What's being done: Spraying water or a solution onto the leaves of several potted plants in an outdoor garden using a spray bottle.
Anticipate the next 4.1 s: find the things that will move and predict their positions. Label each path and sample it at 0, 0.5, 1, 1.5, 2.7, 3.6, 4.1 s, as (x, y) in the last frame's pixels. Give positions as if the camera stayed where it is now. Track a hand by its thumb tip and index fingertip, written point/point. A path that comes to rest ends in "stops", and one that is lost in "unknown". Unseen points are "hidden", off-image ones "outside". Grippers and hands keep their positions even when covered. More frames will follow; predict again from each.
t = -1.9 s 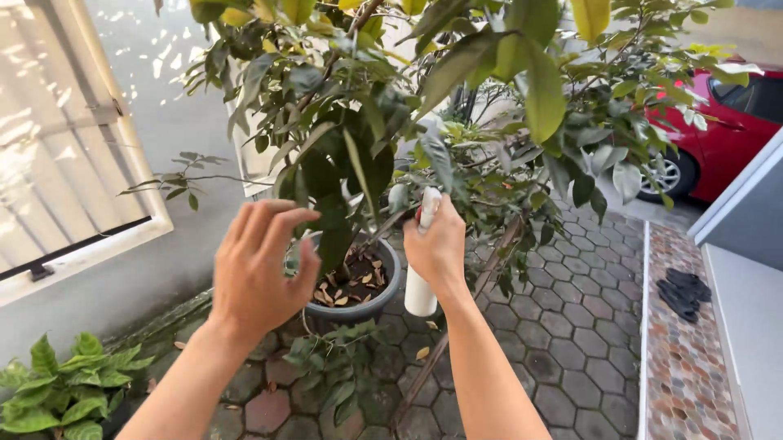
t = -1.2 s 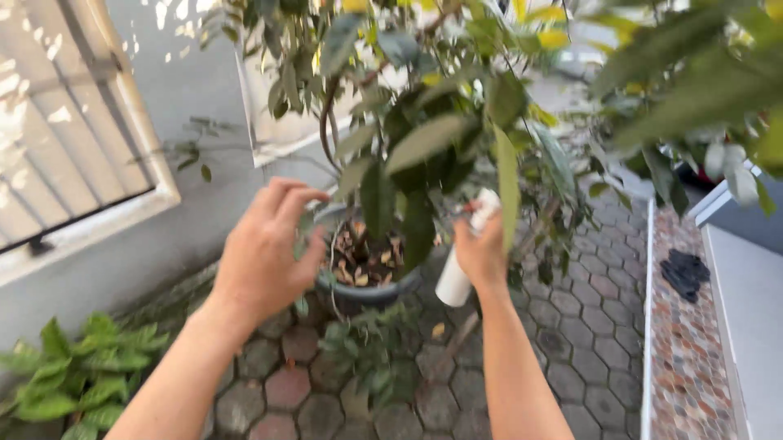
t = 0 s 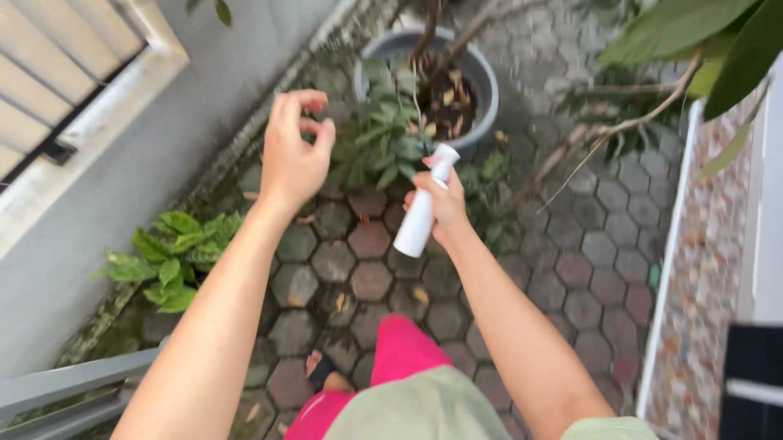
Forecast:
white spray bottle: (425, 204) (400, 207) (392, 209) (396, 218) (457, 266) (429, 198) (421, 195)
left hand: (331, 130)/(325, 106) (358, 149)/(354, 133) (364, 159)/(366, 150) (376, 179)/(378, 168) (391, 189)/(393, 181) (421, 230)/(415, 220) (414, 228)/(414, 218)
right hand: (418, 184)/(427, 166) (394, 187)/(401, 181) (388, 193)/(394, 186) (398, 198)/(401, 201) (465, 245)/(471, 246) (427, 175)/(436, 174) (417, 172)/(439, 165)

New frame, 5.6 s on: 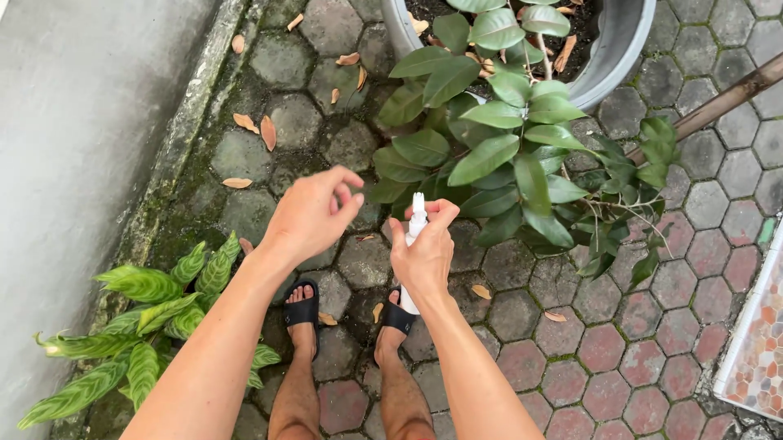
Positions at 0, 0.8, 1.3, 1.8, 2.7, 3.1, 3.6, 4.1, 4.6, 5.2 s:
white spray bottle: (414, 254) (427, 214) (427, 201) (439, 191) (496, 269) (496, 286) (493, 136) (295, 34) outside outside
left hand: (358, 202)/(356, 188) (358, 168)/(359, 154) (360, 149)/(364, 134) (348, 127)/(354, 115) (367, 130)/(375, 116) (391, 118)/(400, 83) outside (244, 11)/(311, 6) outside outside
right hand: (394, 221)/(429, 208) (415, 170)/(455, 156) (425, 148)/(446, 146) (446, 132)/(467, 139) (506, 216)/(519, 225) (501, 234)/(520, 233) (481, 73)/(527, 53) outside outside outside

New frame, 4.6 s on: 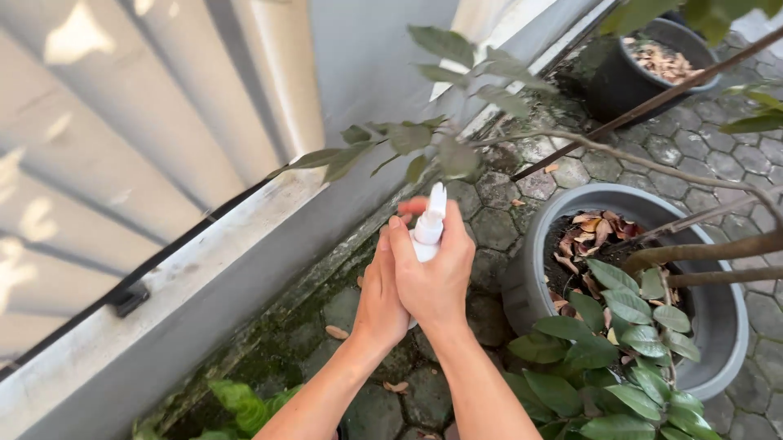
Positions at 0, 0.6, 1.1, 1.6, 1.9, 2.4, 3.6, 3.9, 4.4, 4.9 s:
white spray bottle: (425, 248) (428, 237) (619, 175) outside outside outside outside outside outside outside
left hand: (385, 242)/(418, 227) (350, 224)/(371, 238) (514, 144)/(533, 91) (744, 50)/outside (767, 15)/outside (756, 1)/outside outside outside outside outside
right hand: (397, 221)/(409, 215) (417, 182)/(430, 170) (623, 109)/(635, 99) outside outside outside outside outside outside outside

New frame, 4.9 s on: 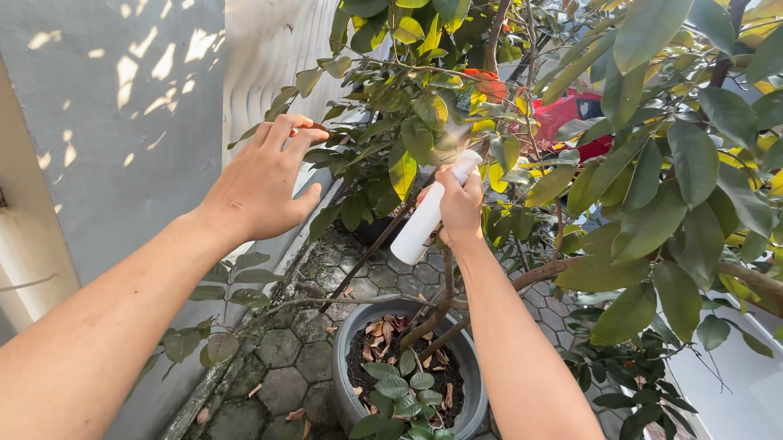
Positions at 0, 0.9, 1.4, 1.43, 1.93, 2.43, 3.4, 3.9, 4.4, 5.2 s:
white spray bottle: (433, 210) (464, 212) (500, 192) (505, 183) (459, 148) (442, 107) (413, 79) (377, 165) (432, 316) outside
left hand: (314, 189)/(318, 135) (335, 179)/(338, 124) (379, 168)/(387, 113) (381, 167)/(389, 111) (372, 142)/(372, 86) (292, 102)/(279, 39) (244, 83)/(263, 22) (271, 89)/(248, 72) unknown
right hand: (440, 171)/(445, 169) (470, 173)/(473, 167) (504, 148)/(510, 139) (513, 139)/(520, 134) (463, 107)/(470, 98) (433, 67)/(445, 57) (404, 43)/(421, 32) (364, 136)/(373, 124) (425, 285)/(434, 279) outside

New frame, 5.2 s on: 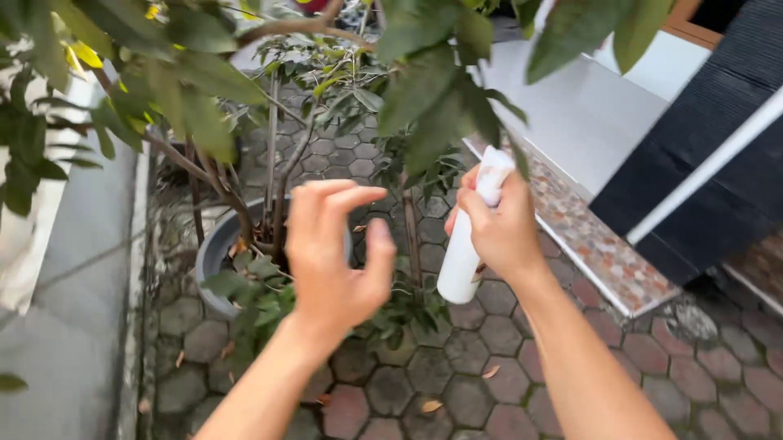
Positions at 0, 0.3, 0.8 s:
white spray bottle: (472, 229) (544, 363) outside
left hand: (377, 226)/(374, 196) (535, 270)/(532, 232) (726, 307)/(744, 270)
right hand: (459, 195)/(467, 189) (519, 324)/(526, 309) outside

